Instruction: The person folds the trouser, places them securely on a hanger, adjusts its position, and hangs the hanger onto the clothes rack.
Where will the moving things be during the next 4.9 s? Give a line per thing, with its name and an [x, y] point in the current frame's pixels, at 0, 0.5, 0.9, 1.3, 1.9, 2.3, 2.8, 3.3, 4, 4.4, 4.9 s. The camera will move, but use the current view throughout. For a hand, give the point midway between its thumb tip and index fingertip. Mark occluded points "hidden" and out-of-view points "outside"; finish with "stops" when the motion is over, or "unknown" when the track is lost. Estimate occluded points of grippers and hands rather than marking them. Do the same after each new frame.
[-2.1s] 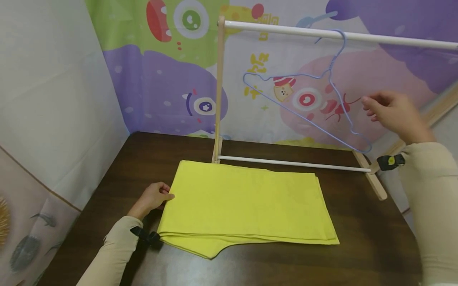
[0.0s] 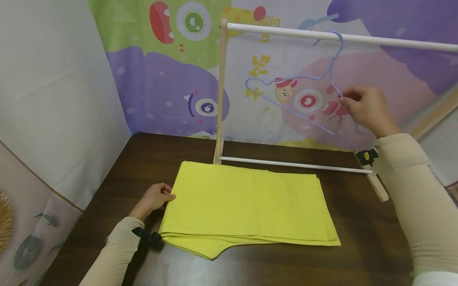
light blue wire hanger: [320, 98] [326, 91] [335, 92] [327, 111] [302, 135] [280, 153] [260, 178] [243, 189] stops
right hand: [331, 101] [341, 90] [352, 93] [344, 112] [316, 133] [294, 153] [266, 182] [241, 183] [239, 166] [238, 166] [237, 171]

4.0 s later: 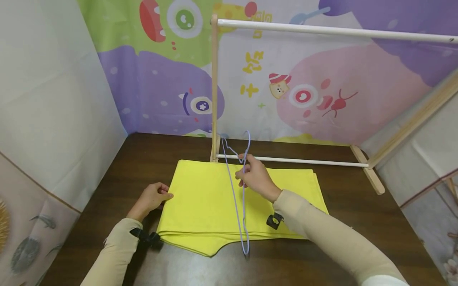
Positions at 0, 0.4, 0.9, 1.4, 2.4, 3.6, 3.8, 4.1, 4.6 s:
light blue wire hanger: [240, 187] [239, 186] [239, 189] [232, 191] [221, 198] [224, 202] stops
left hand: [172, 191] [172, 191] [172, 191] [172, 191] [172, 191] [172, 192] [173, 192] [176, 189] [188, 186]
right hand: [234, 164] [234, 164] [233, 169] [227, 171] [220, 177] [225, 181] stops

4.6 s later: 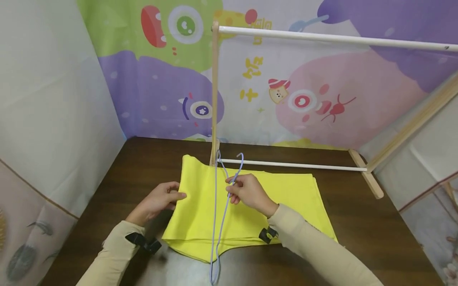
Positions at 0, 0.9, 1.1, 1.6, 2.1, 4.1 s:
light blue wire hanger: [223, 207] [222, 207] [223, 206] [223, 205] [224, 207] [215, 211]
left hand: [187, 190] [214, 188] [218, 193] [226, 194] [214, 208] unknown
right hand: [223, 185] [220, 185] [221, 185] [220, 185] [221, 186] [209, 191]

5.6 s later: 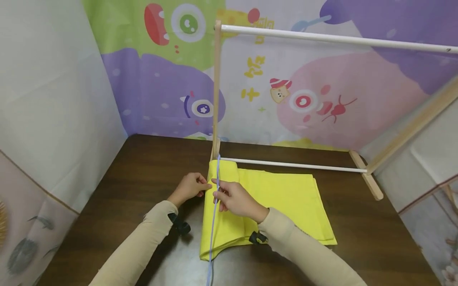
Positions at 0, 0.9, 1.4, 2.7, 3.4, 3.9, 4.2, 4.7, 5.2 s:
light blue wire hanger: [215, 207] [211, 205] [207, 204] [201, 203] [201, 203] [201, 203] [201, 203] [202, 201] [203, 199]
yellow trousers: [246, 221] [247, 214] [247, 214] [247, 214] [247, 214] [246, 211] [245, 211] [241, 207] [239, 205]
left hand: [207, 184] [203, 179] [203, 177] [207, 180] [204, 173] [202, 173] [202, 173] [201, 172] [204, 169]
right hand: [210, 186] [209, 185] [206, 183] [226, 187] [236, 183] [228, 188] [225, 185] [223, 175] [222, 169]

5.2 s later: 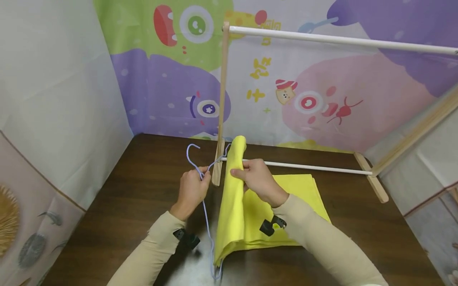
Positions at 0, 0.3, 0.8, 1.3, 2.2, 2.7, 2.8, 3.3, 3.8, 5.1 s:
yellow trousers: [248, 203] [249, 198] [257, 192] [268, 194] [270, 203] [271, 206] stops
right hand: [228, 168] [234, 158] [261, 155] [279, 160] [290, 180] [290, 190] [290, 192] [296, 190] [299, 191] [279, 180]

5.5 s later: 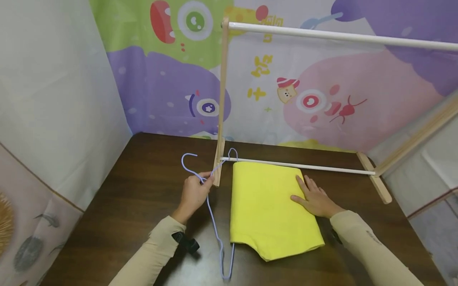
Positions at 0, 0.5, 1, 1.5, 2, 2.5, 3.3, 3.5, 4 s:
light blue wire hanger: [214, 203] [216, 203] [217, 202] [215, 201] [216, 204] [218, 202] [221, 201] [224, 200] [227, 200]
left hand: [212, 174] [211, 179] [213, 174] [216, 164] [219, 167] [220, 166] [223, 164] [225, 164] [228, 165]
right hand: [290, 183] [297, 184] [292, 188] [291, 190] [291, 190] [289, 187] [274, 185] [269, 184] [249, 186]

